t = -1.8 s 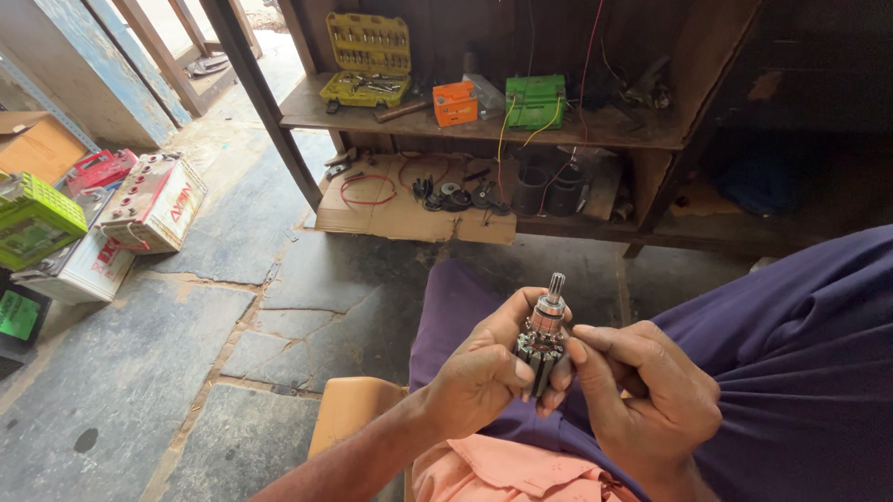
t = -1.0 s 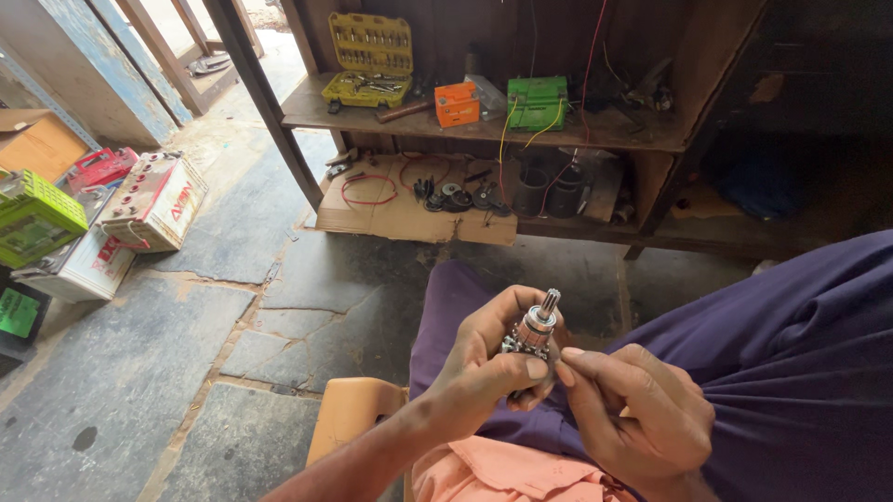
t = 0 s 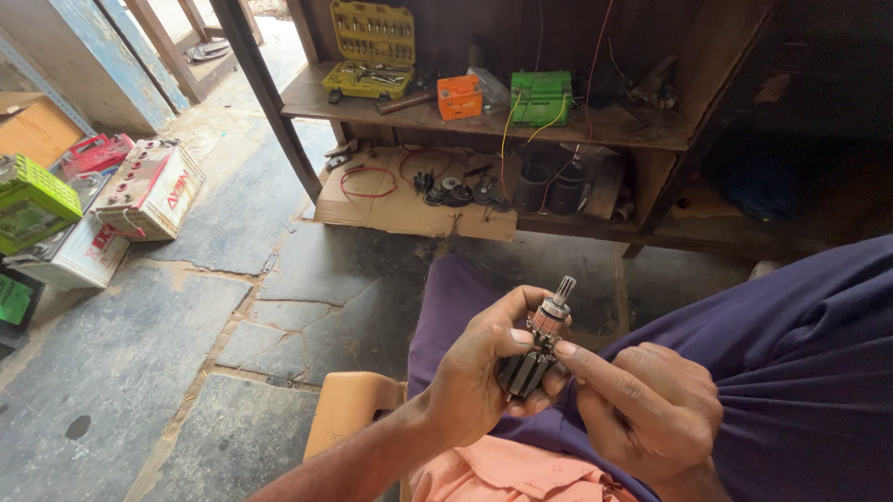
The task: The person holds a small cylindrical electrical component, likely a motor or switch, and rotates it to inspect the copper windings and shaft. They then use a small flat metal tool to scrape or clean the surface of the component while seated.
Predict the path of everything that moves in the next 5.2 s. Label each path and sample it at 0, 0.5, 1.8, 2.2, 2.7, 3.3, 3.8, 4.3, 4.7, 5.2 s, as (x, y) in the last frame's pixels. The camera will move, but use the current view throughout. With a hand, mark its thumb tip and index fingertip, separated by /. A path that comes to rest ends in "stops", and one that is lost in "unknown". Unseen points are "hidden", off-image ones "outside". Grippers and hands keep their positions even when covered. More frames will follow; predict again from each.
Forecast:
left hand: (520, 333)/(559, 318) (523, 335)/(562, 315) (512, 333)/(546, 304) (518, 334)/(554, 311) (520, 331)/(559, 320) (518, 330)/(557, 327) (522, 331)/(563, 318) (518, 330)/(559, 317) (511, 312)/(558, 316) (552, 367)/(564, 327)
right hand: (588, 364)/(572, 342) (595, 362)/(572, 345) (562, 359)/(556, 339) (583, 344)/(601, 330) stops

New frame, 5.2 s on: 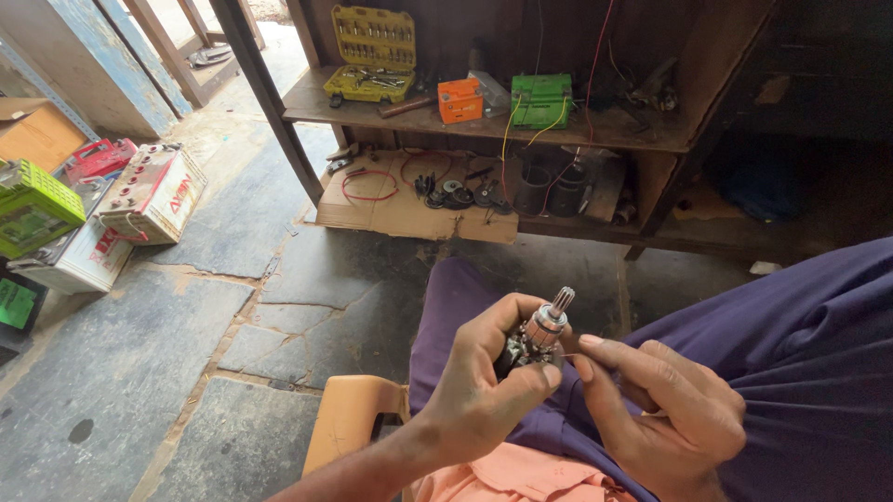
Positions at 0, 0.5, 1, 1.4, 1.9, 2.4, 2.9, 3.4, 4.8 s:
small motor armature with copper windings: (534, 340) (464, 400) (427, 427) (445, 353) outside hidden hidden hidden (296, 468)
left hand: (550, 373)/(562, 333) (467, 426)/(478, 387) (428, 446)/(438, 415) (437, 371)/(447, 344) outside/(312, 486) outside outside outside (289, 483)/(303, 449)
right hand: (582, 351)/(595, 332) (519, 409)/(523, 400) (489, 443)/(489, 437) (462, 388)/(465, 358) (405, 384)/(404, 379) (509, 171)/(506, 133) (519, 130)/(517, 130) (484, 166)/(488, 140) (354, 476)/(364, 479)

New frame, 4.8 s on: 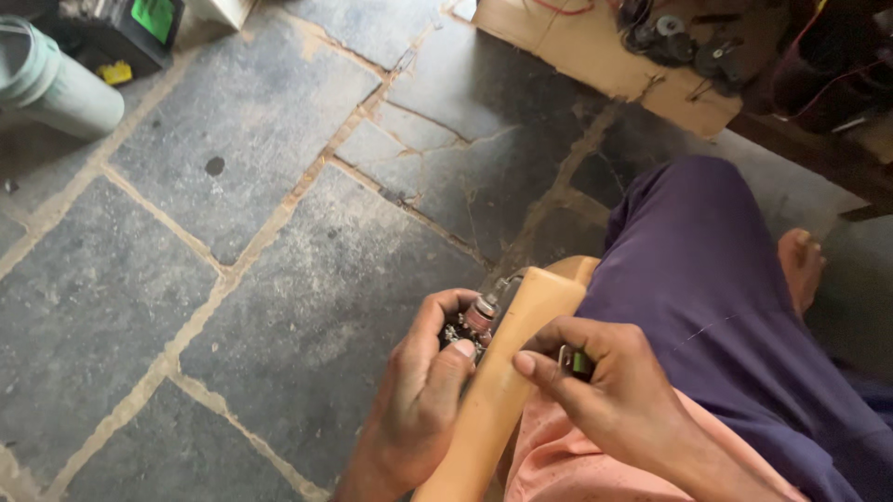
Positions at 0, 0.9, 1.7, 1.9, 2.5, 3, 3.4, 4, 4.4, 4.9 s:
small motor armature with copper windings: (470, 329) (455, 327) (454, 328) (450, 328) (450, 321) (448, 321) (448, 320) (447, 320) (446, 319) (443, 329)
flat yellowish metal strip with holes: (573, 361) (583, 347) (550, 353) (542, 354) (540, 345) (530, 352) (582, 327) (573, 334) (565, 341) (553, 301)
left hand: (463, 346)/(477, 307) (481, 345)/(468, 295) (483, 346)/(467, 303) (481, 344)/(466, 301) (478, 342)/(465, 299) (478, 343)/(463, 299) (478, 343)/(463, 300) (478, 341)/(464, 299) (478, 340)/(463, 297) (473, 344)/(459, 308)
right hand: (525, 361)/(531, 366) (534, 346)/(539, 337) (550, 353)/(545, 334) (543, 352)/(540, 333) (545, 343)/(536, 326) (541, 346)/(531, 327) (580, 326)/(571, 310) (571, 329)/(563, 313) (567, 336)/(557, 317) (552, 357)/(553, 319)

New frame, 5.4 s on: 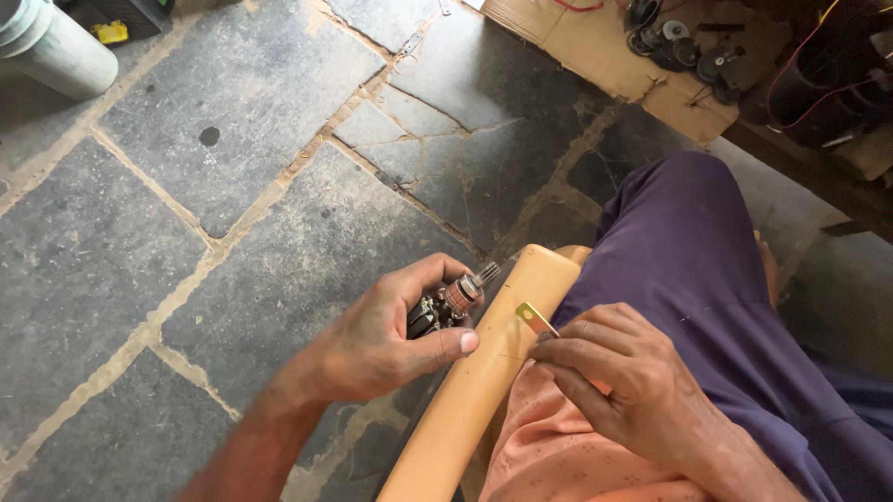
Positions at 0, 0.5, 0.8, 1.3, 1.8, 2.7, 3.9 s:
small motor armature with copper windings: (448, 304) (450, 304) (468, 339) (466, 356) stops
flat yellowish metal strip with holes: (540, 322) (571, 312) (615, 295) (540, 341) (527, 343) (530, 351) (526, 355)
left hand: (476, 342)/(476, 308) (486, 330)/(481, 290) (489, 337)/(484, 302) (485, 360)/(486, 318) (485, 364)/(486, 324) (482, 354)/(481, 318) (482, 349)/(475, 319)
right hand: (552, 375)/(544, 348) (573, 333)/(569, 321) (598, 322)/(592, 292) (570, 349)/(531, 328) (557, 368)/(504, 338) (581, 383)/(519, 351) (538, 381)/(508, 343)

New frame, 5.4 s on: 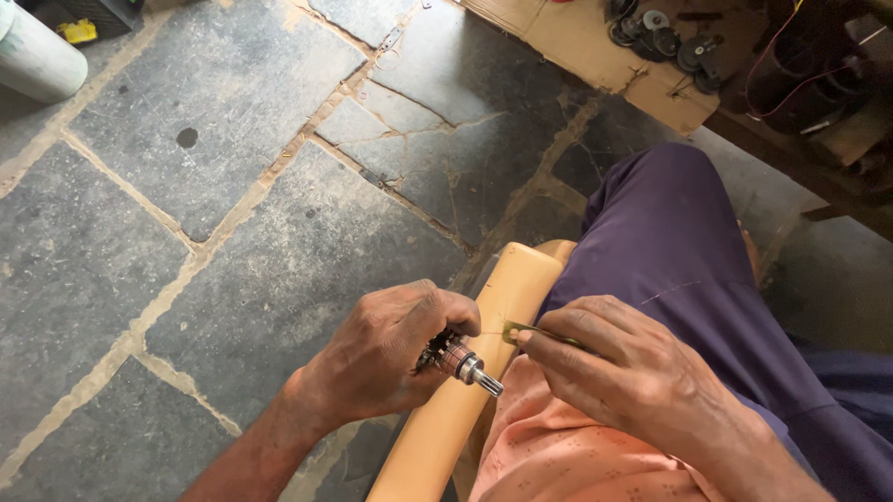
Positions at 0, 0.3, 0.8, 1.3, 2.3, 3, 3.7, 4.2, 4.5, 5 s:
small motor armature with copper windings: (449, 354) (447, 354) (445, 352) (445, 350) (440, 347) (422, 291) (422, 281) (425, 282) (421, 283) (452, 357)
flat yellowish metal strip with holes: (540, 336) (518, 342) (521, 341) (559, 339) (538, 338) (529, 318) (528, 324) (508, 327) (536, 322) (500, 333)
left hand: (468, 349)/(461, 323) (465, 346)/(462, 320) (461, 344)/(459, 317) (468, 352)/(459, 317) (468, 351)/(453, 314) (458, 317)/(447, 276) (450, 321)/(451, 285) (445, 319)/(448, 288) (448, 321)/(450, 283) (480, 354)/(470, 309)
right hand: (545, 370)/(523, 329) (526, 378)/(502, 332) (527, 396)/(515, 335) (554, 363)/(536, 331) (539, 379)/(520, 331) (546, 345)/(530, 310) (542, 368)/(511, 324) (523, 371)/(489, 329) (541, 355)/(527, 317) (523, 357)/(508, 328)

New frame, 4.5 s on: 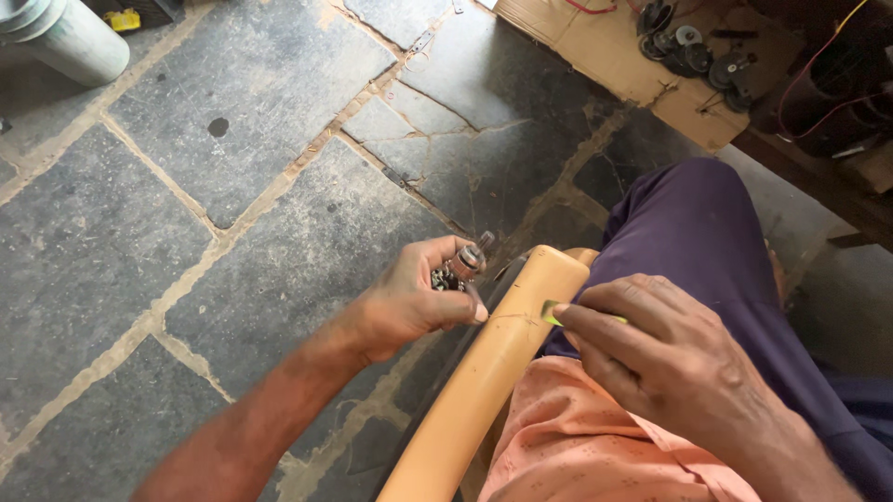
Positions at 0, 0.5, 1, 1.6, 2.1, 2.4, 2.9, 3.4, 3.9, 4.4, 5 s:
small motor armature with copper windings: (458, 272) (490, 344) (473, 320) (463, 297) (457, 279) (462, 282) (474, 289) (486, 284) (463, 279) (468, 270) (469, 266)
flat yellowish metal strip with holes: (575, 317) (538, 325) (574, 332) (613, 338) (588, 324) (599, 331) (617, 343) (615, 299) (672, 312) (586, 324) (567, 310)
left hand: (483, 311)/(487, 274) (518, 343)/(512, 298) (511, 337)/(502, 276) (495, 320)/(493, 266) (488, 302)/(493, 270) (491, 308)/(498, 278) (506, 333)/(500, 295) (523, 330)/(511, 285) (492, 313)/(484, 281) (494, 301)/(485, 273) (492, 297)/(484, 274)
right hand: (577, 350)/(567, 311) (560, 350)/(547, 321) (575, 363)/(553, 323) (606, 350)/(612, 331) (598, 336)/(604, 326) (567, 331)/(557, 291) (553, 334)/(554, 329) (561, 318)/(567, 333) (675, 272)/(615, 288) (538, 312)/(536, 294) (540, 300)/(545, 281)

